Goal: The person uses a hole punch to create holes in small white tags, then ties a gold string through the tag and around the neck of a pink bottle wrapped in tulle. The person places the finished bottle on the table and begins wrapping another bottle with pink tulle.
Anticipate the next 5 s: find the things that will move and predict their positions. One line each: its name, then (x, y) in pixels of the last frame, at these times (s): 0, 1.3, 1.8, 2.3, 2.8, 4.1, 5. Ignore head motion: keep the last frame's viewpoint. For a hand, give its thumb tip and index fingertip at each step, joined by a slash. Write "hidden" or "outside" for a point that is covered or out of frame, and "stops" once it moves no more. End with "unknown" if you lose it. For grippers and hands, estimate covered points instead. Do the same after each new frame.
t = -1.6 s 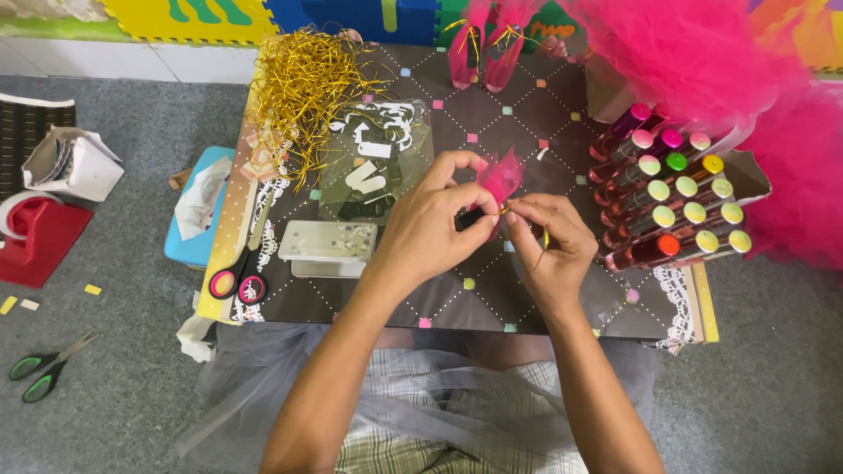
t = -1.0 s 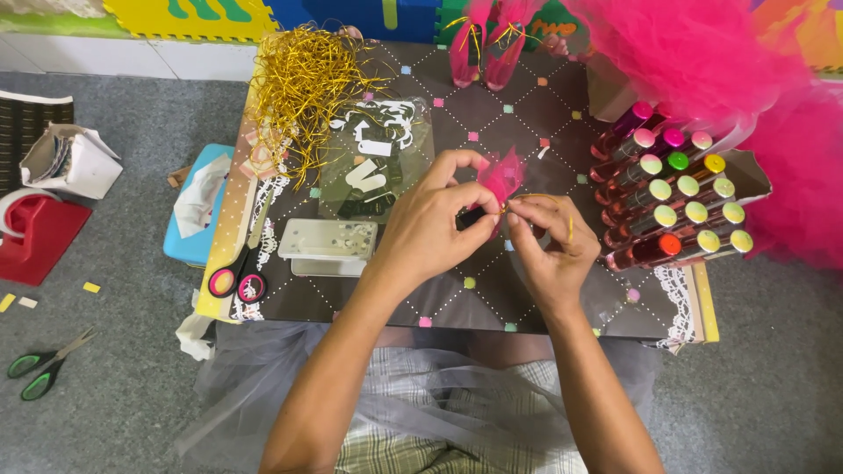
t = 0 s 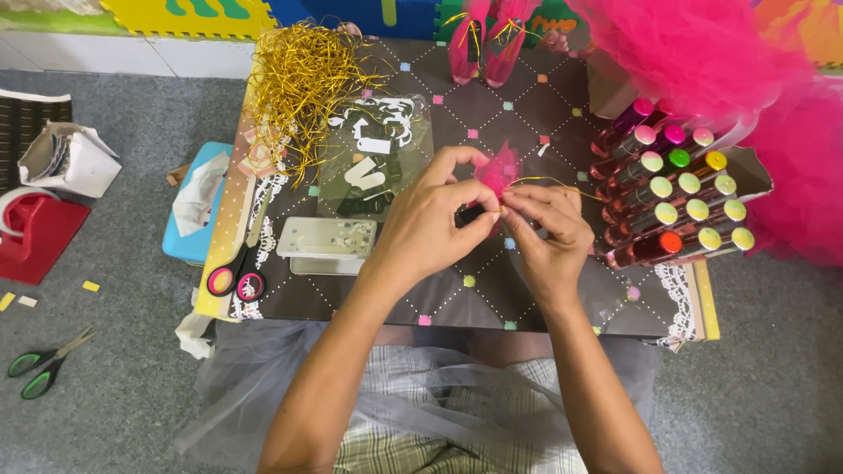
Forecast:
gold string: (514, 188) (500, 210) (501, 206) stops
right hand: (497, 206)/(504, 195) (493, 222)/(503, 214) (503, 208)/(502, 197) stops

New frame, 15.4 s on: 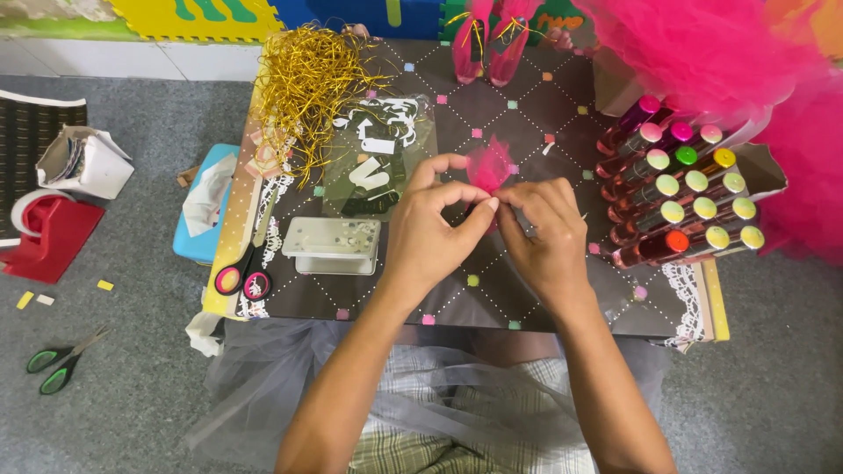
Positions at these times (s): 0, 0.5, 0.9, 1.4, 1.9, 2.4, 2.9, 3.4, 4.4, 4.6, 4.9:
left hand: (489, 207)/(487, 202) (492, 212)/(488, 205) (489, 213)/(488, 206) (480, 203)/(482, 197) (481, 203)/(483, 199) (483, 205)/(484, 200) (477, 205)/(481, 202) (468, 200)/(472, 196) (486, 202)/(477, 204) (487, 199)/(475, 203) (486, 206)/(481, 204)

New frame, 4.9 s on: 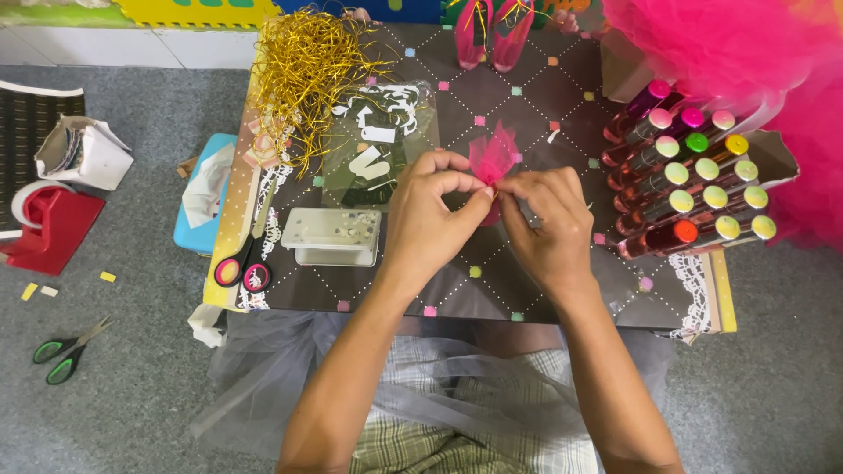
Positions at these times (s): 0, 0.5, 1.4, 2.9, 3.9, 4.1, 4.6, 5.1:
pink tulle-wrapped bottle: (491, 178) (487, 179) (489, 178) (489, 178) (489, 183) (488, 184) (488, 182) (504, 161)
gold string: (495, 192) (491, 191) (494, 186) (497, 185) (494, 188) (495, 188) (498, 188) (512, 173)
left hand: (489, 196)/(484, 194) (468, 186)/(470, 185) (449, 178)/(454, 178) (455, 213)/(441, 221) (485, 224)/(478, 215) (488, 230)/(478, 221) (497, 287)/(501, 274) (494, 287)/(499, 279)
right hand: (502, 188)/(498, 184) (511, 188)/(508, 180) (531, 186)/(529, 183) (543, 184)/(543, 175) (512, 208)/(516, 204) (514, 212)/(518, 206) (488, 227)/(506, 181) (477, 200)/(497, 185)

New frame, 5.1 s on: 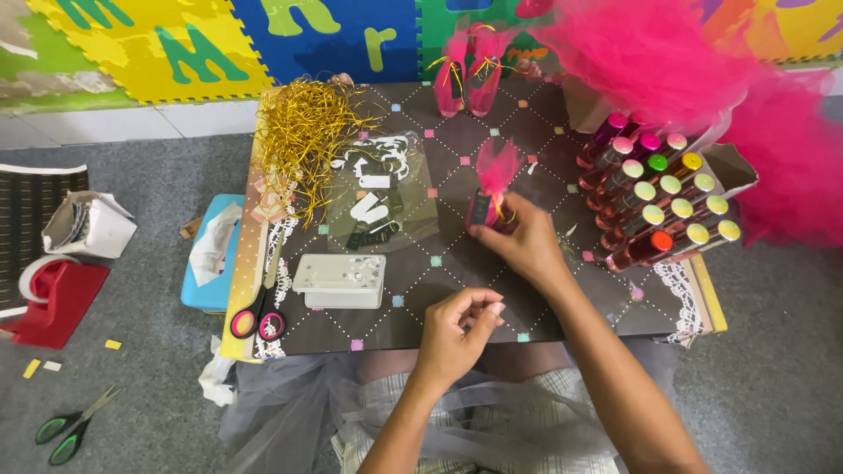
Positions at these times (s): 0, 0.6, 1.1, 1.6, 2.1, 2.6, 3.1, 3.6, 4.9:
pink tulle-wrapped bottle: (490, 192) (526, 89) (418, 88) (400, 77) (403, 71) stops
gold string: (498, 203) (527, 93) (418, 86) (403, 76) (405, 68) stops
right hand: (470, 230)/(486, 215) (503, 133)/(512, 126) (410, 127)/(412, 112) (401, 115)/(404, 113) (404, 111)/(404, 105) (400, 118)/(412, 94) (409, 142)/(407, 118) (376, 126)/(388, 94) (384, 127)/(396, 96)

